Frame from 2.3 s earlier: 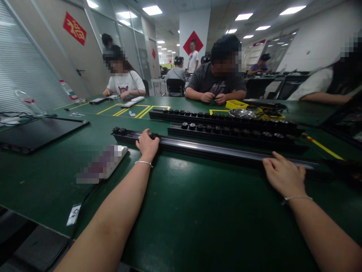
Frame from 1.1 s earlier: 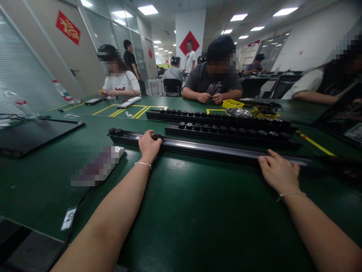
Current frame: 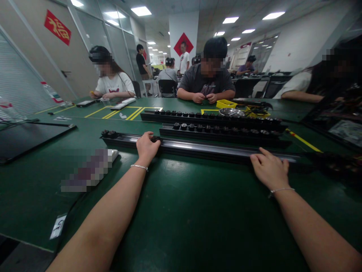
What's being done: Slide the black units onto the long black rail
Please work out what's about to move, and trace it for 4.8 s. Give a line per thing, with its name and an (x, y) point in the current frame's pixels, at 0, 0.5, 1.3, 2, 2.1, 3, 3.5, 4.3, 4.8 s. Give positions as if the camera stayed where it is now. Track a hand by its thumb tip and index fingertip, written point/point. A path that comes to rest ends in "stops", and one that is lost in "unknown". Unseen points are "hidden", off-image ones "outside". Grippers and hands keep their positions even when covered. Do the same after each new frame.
small black unit: (155, 139) (158, 139) (161, 141) (164, 141) (165, 141) (169, 142) (172, 143) (175, 143) (177, 144)
left hand: (158, 141)/(153, 134) (160, 141)/(155, 134) (154, 137)/(157, 142) (154, 136)/(158, 143) (154, 137)/(158, 144) (159, 138)/(163, 144) (162, 140)/(165, 145) (170, 151)/(169, 144) (171, 151)/(171, 144)

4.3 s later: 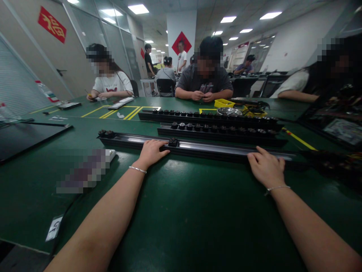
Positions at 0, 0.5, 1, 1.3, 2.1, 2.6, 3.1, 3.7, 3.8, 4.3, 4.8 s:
small black unit: (174, 143) (176, 143) (178, 143) (179, 143) (182, 144) (184, 143) (186, 144) (188, 144) (188, 144) (191, 144) (193, 145)
left hand: (169, 151)/(167, 143) (169, 150)/(169, 144) (170, 151)/(171, 144) (171, 151)/(173, 144) (173, 153)/(175, 145) (177, 154)/(178, 145) (178, 155)/(181, 145) (178, 155)/(182, 144) (179, 155)/(182, 144) (183, 158)/(187, 145) (183, 158)/(188, 145)
right hand: (249, 154)/(247, 157) (249, 154)/(247, 156) (249, 154)/(247, 156) (249, 153)/(247, 156) (249, 154)/(248, 156) (249, 154)/(247, 156) (249, 153)/(247, 156) (250, 154)/(247, 156) (249, 154)/(247, 156) (239, 156)/(237, 152) (207, 159)/(203, 146)

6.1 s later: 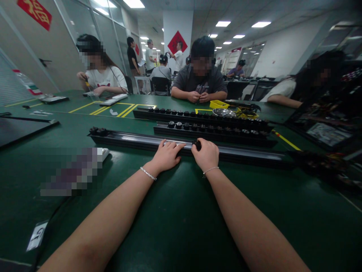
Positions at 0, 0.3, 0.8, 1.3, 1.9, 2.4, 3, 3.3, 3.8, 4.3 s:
small black unit: (198, 144) (200, 144) (205, 145) (208, 145) (211, 145) (214, 144) (217, 145) (217, 147) (220, 146) (222, 146)
right hand: (195, 145)/(197, 141) (198, 145)/(199, 141) (202, 145)/(203, 142) (205, 146)/(206, 142) (207, 146)/(209, 143) (211, 146)/(212, 142) (213, 146)/(214, 144) (213, 147)/(216, 144) (216, 146)/(218, 143) (218, 147)/(221, 143)

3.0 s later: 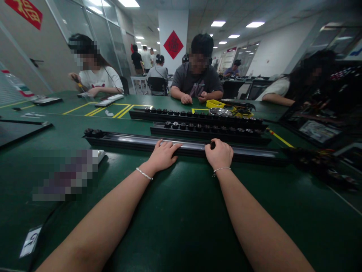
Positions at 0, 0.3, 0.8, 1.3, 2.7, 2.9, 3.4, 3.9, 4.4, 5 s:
small black unit: (213, 144) (214, 146) (216, 145) (218, 145) (224, 144) (225, 144) (227, 144) (232, 145) (234, 147) (242, 147)
right hand: (209, 145)/(210, 143) (209, 146)/(212, 143) (212, 145)/(214, 142) (214, 146)/(217, 142) (220, 148)/(223, 140) (222, 147)/(225, 140) (223, 148)/(226, 140) (227, 147)/(234, 140) (229, 148)/(235, 142) (236, 149)/(242, 142)

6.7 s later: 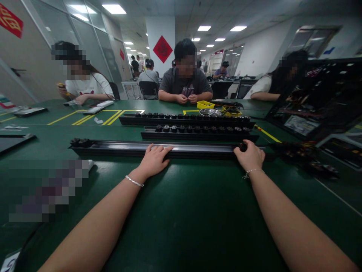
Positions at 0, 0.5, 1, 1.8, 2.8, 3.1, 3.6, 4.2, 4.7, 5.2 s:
small black unit: (244, 147) (248, 147) (252, 146) (256, 147) (262, 148) (265, 148) (268, 149) (272, 149) (276, 150) (280, 151)
right hand: (236, 148)/(242, 141) (242, 148)/(247, 141) (246, 148)/(250, 142) (249, 148)/(254, 143) (255, 149)/(262, 144) (256, 148)/(264, 145) (259, 149)/(266, 147) (262, 149)/(270, 148) (266, 150)/(275, 149) (269, 151)/(278, 149)

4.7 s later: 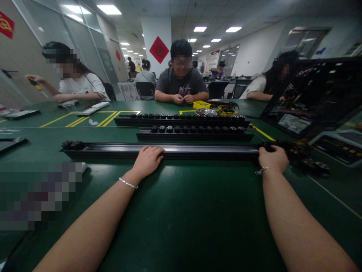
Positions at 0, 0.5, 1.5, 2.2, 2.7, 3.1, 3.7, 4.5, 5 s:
small black unit: (270, 149) (274, 149) (292, 154) (298, 163) hidden hidden hidden hidden hidden
small black unit: (78, 145) (78, 145) (78, 145) (78, 145) (78, 145) (80, 145) (83, 144) (95, 145) (96, 144)
left hand: (162, 156)/(164, 152) (161, 156)/(163, 153) (160, 155)/(158, 151) (159, 155)/(159, 150) (153, 147)/(150, 138) (99, 137)/(80, 129) (94, 146)/(80, 142) (97, 147)/(92, 142) (100, 147)/(96, 145)
right hand: (260, 149)/(269, 147) (263, 149)/(272, 147) (282, 153)/(293, 151) (289, 164)/(297, 162) (224, 153)/(222, 145) (222, 153)/(223, 150) (225, 156)/(226, 156) (222, 156)/(224, 155) (221, 155)/(224, 154)

